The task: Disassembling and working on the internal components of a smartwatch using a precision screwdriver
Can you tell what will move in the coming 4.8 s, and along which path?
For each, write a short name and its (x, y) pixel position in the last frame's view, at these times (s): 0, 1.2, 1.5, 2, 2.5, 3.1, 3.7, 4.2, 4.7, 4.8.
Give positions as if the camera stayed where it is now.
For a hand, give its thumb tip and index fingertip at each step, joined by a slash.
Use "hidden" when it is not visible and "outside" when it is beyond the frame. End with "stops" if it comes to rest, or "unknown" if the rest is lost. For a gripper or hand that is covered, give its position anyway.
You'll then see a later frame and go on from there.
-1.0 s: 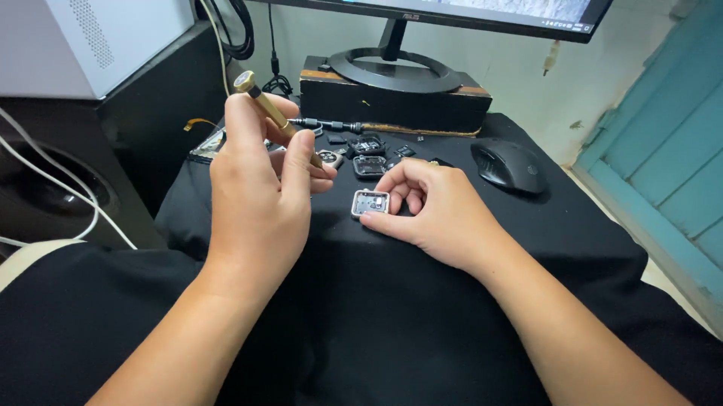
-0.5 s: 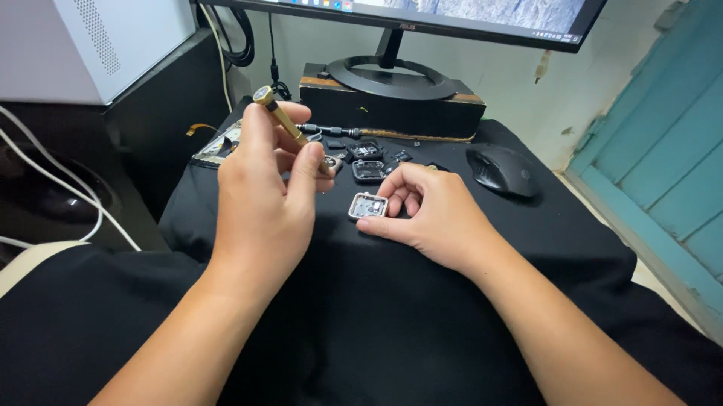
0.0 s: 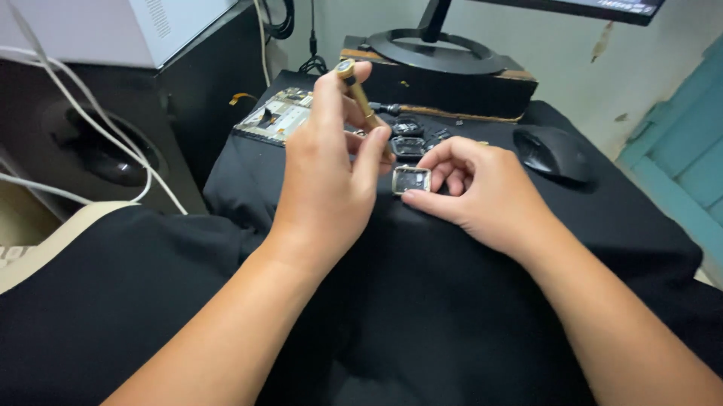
gold precision screwdriver: (368, 113) (382, 133) (387, 133) (408, 131) (406, 136) (402, 133) (393, 132) stops
left hand: (383, 127)/(368, 69) (397, 148)/(386, 65) (399, 147)/(393, 65) (406, 154)/(432, 66) (408, 156)/(428, 80) (410, 155)/(424, 82) (408, 153)/(414, 77) (401, 153)/(408, 69) stops

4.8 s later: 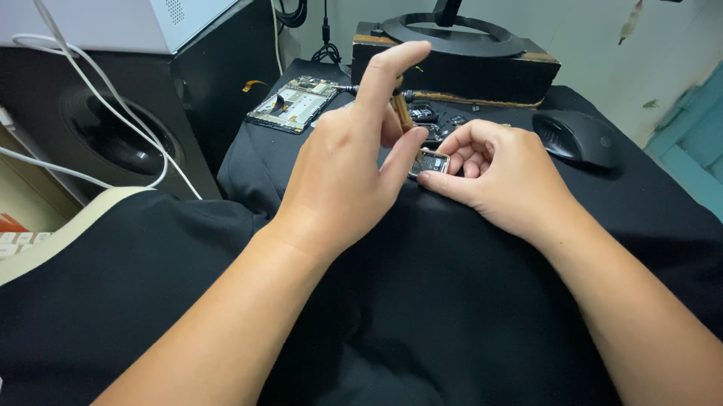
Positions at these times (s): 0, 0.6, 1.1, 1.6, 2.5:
gold precision screwdriver: (403, 115) (399, 115) (398, 115) (388, 110) (318, 85)
left hand: (417, 136)/(419, 47) (414, 141)/(413, 43) (416, 147)/(412, 41) (408, 132)/(389, 35) (334, 88)/(323, 74)

